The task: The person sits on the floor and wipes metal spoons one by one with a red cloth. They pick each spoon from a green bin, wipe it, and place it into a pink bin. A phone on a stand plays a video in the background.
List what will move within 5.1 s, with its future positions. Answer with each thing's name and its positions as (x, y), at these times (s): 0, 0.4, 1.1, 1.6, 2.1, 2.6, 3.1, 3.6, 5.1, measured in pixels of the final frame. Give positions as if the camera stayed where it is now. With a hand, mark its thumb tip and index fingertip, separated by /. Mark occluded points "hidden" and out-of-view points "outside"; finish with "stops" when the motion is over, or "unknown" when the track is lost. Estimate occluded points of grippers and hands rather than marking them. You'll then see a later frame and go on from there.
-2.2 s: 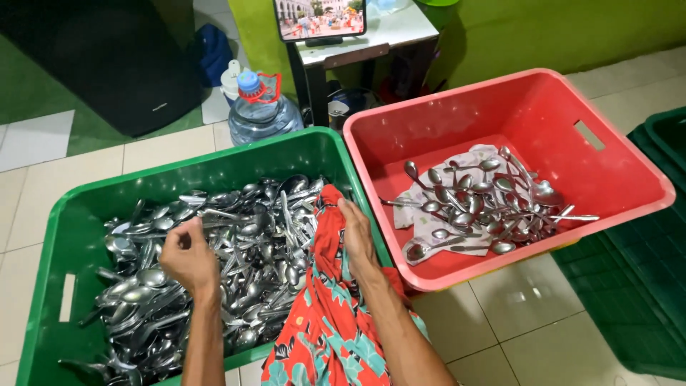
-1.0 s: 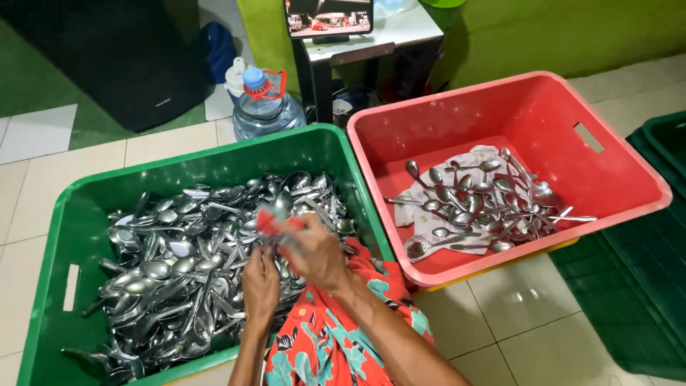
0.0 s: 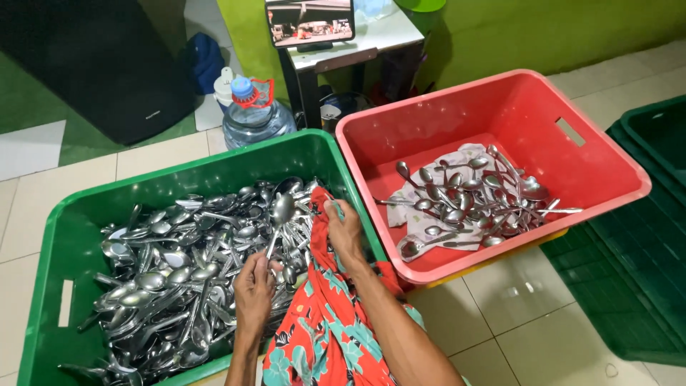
red floral cloth: (332, 311) (329, 315) (334, 325) (335, 324) (332, 317) (332, 316) (333, 321) (333, 325) (328, 319)
metal spoon: (275, 231) (260, 232) (290, 244) (292, 248) (287, 240) (291, 248) (272, 261) (274, 238) (243, 240)
left hand: (265, 261)/(275, 254) (261, 262)/(269, 260) (282, 266)/(290, 266) (283, 271)/(292, 272) (279, 266)/(290, 267) (277, 269)/(285, 270) (268, 270)/(275, 273) (252, 256)/(254, 241) (266, 248)/(276, 240)
right hand: (328, 204)/(326, 205) (326, 210)/(324, 199) (306, 221)/(312, 213) (306, 220)/(307, 206) (335, 211)/(334, 207) (336, 210)/(331, 216) (291, 230)/(278, 212) (299, 225)/(305, 254) (306, 228)/(300, 245)

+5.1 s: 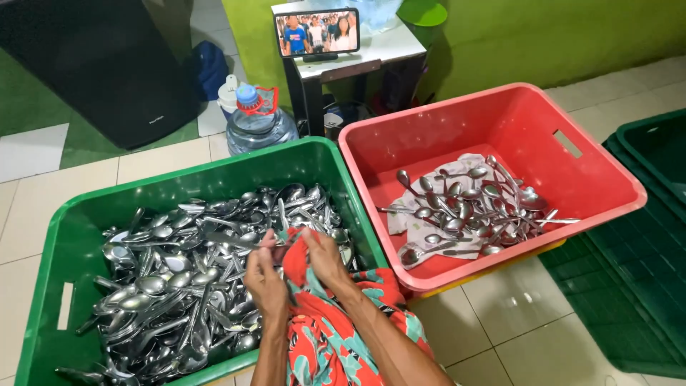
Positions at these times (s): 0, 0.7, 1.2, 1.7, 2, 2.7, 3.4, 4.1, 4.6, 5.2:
metal spoon: (244, 242) (261, 232) (284, 240) (274, 266) (267, 283) (251, 252) (262, 252) (271, 242) (250, 220) (294, 262)
left hand: (267, 251)/(277, 243) (250, 249)/(278, 232) (282, 255)/(296, 271) (275, 273)/(287, 276) (258, 269)/(275, 287) (246, 272)/(258, 285) (281, 271)/(276, 279) (285, 267)/(283, 274) (269, 248)/(268, 261) (298, 268)/(302, 289)
right hand: (306, 232)/(300, 248) (281, 279)/(266, 261) (294, 250)/(292, 238) (318, 216)/(324, 208) (277, 267)/(269, 262) (319, 226)/(316, 224) (298, 244)/(301, 252) (310, 238)/(296, 236) (302, 250)/(294, 256) (308, 241)/(301, 247)

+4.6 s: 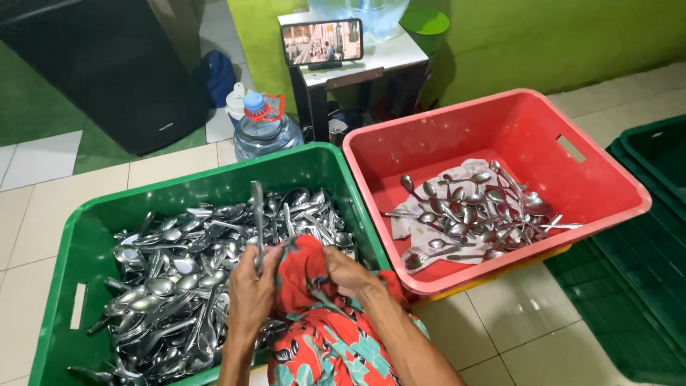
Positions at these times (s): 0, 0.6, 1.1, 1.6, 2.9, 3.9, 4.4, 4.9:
red floral cloth: (327, 322) (337, 328) (335, 308) (335, 323) (331, 325) (349, 330) (350, 333) (339, 323)
metal spoon: (259, 225) (301, 267) (294, 247) (286, 226) hidden (271, 228) (265, 227) (276, 237)
left hand: (277, 252)/(276, 265) (304, 273)/(308, 294) (290, 288)/(301, 297) (291, 274)/(279, 253) (281, 260)/(283, 241) (279, 246)/(294, 233) (279, 245)/(286, 230) (279, 266)/(281, 254)
right hand: (309, 255)/(301, 261) (314, 247)/(308, 253) (350, 233)/(342, 235) (298, 252)/(290, 246) (308, 253)/(304, 265) (290, 262)/(289, 261) (294, 261)/(301, 270) (310, 241)/(314, 231)

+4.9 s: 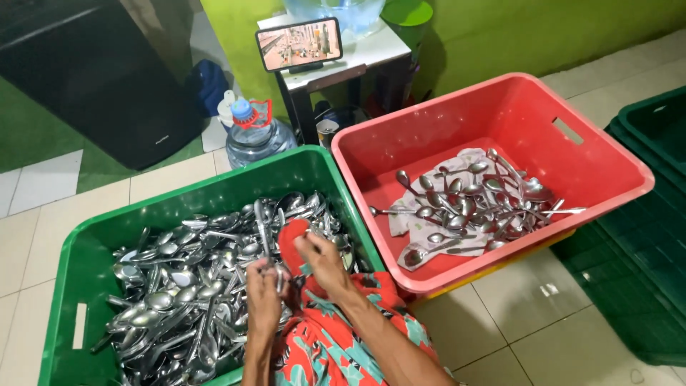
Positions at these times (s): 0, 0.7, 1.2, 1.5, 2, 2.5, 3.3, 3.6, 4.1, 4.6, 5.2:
red floral cloth: (334, 324) (331, 334) (341, 332) (342, 335) (336, 331) (342, 332) (336, 332) (340, 337) (338, 329) (334, 335) (336, 329)
metal spoon: (266, 241) (274, 265) (277, 275) (279, 275) (250, 259) (245, 249) (249, 278) (279, 284) (289, 260) hidden hidden
left hand: (270, 270)/(272, 258) (252, 280)/(278, 275) (279, 284)/(273, 280) (281, 293)/(272, 284) (257, 285)/(251, 269) (262, 277)/(240, 261) (244, 302)/(246, 305) (277, 304)/(279, 305) (286, 285)/(302, 294) (266, 253)/(283, 239) (248, 237)/(269, 224)
right hand: (298, 244)/(304, 232) (303, 246)/(305, 245) (286, 254)/(283, 246) (278, 260)/(270, 257) (286, 256)/(290, 245) (264, 288)/(260, 282) (303, 241)/(298, 249) (282, 276)/(282, 270) (296, 241)/(277, 263) (273, 282)/(276, 290) (265, 277)/(265, 279)

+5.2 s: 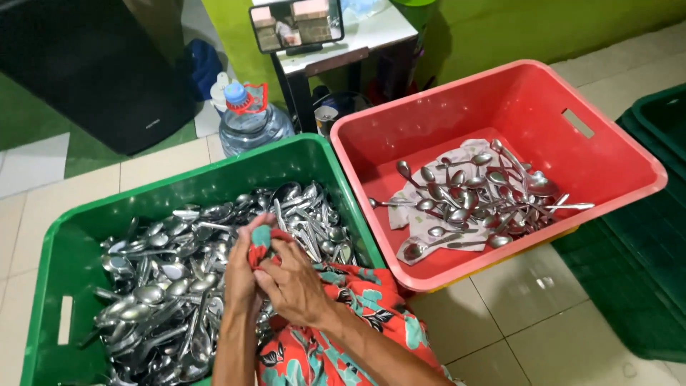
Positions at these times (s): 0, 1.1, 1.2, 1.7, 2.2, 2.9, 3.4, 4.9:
red floral cloth: (334, 327) (340, 342) (333, 339) (326, 316) (333, 299) (336, 311) (332, 328) (335, 329)
metal fork: hidden hidden hidden hidden hidden (247, 248) (271, 243) (282, 267)
left hand: (242, 230)/(265, 216) (290, 176)/(301, 165) (263, 191)/(271, 186) (265, 228)/(265, 229) (284, 221)/(285, 213) (247, 257)/(249, 260) (270, 261)/(282, 272) (276, 275)/(281, 274)
right hand: (260, 273)/(261, 275) (283, 291)/(279, 282) (282, 269)/(293, 261) (291, 240)/(305, 235) (283, 252)/(295, 254) (293, 223)/(298, 230) (285, 244)/(279, 243) (286, 238)/(284, 237)

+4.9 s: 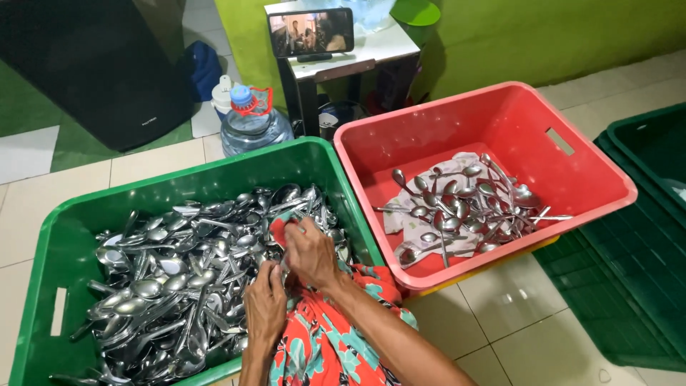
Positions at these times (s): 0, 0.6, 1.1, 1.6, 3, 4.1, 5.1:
metal fork: (282, 264) (266, 263) (281, 255) (287, 265) (233, 285) (272, 291) (266, 288)
left hand: (276, 271)/(280, 270) (260, 267)/(270, 260) (277, 270)/(287, 279) (280, 273)/(281, 267) (186, 256)/(206, 247) (260, 242)/(273, 239) (233, 236)/(243, 235)
right hand: (289, 235)/(287, 234) (317, 217)/(314, 213) (300, 225)/(299, 227) (315, 215)/(312, 217) (263, 306)/(269, 296) (271, 260)/(271, 265) (279, 270)/(275, 275)

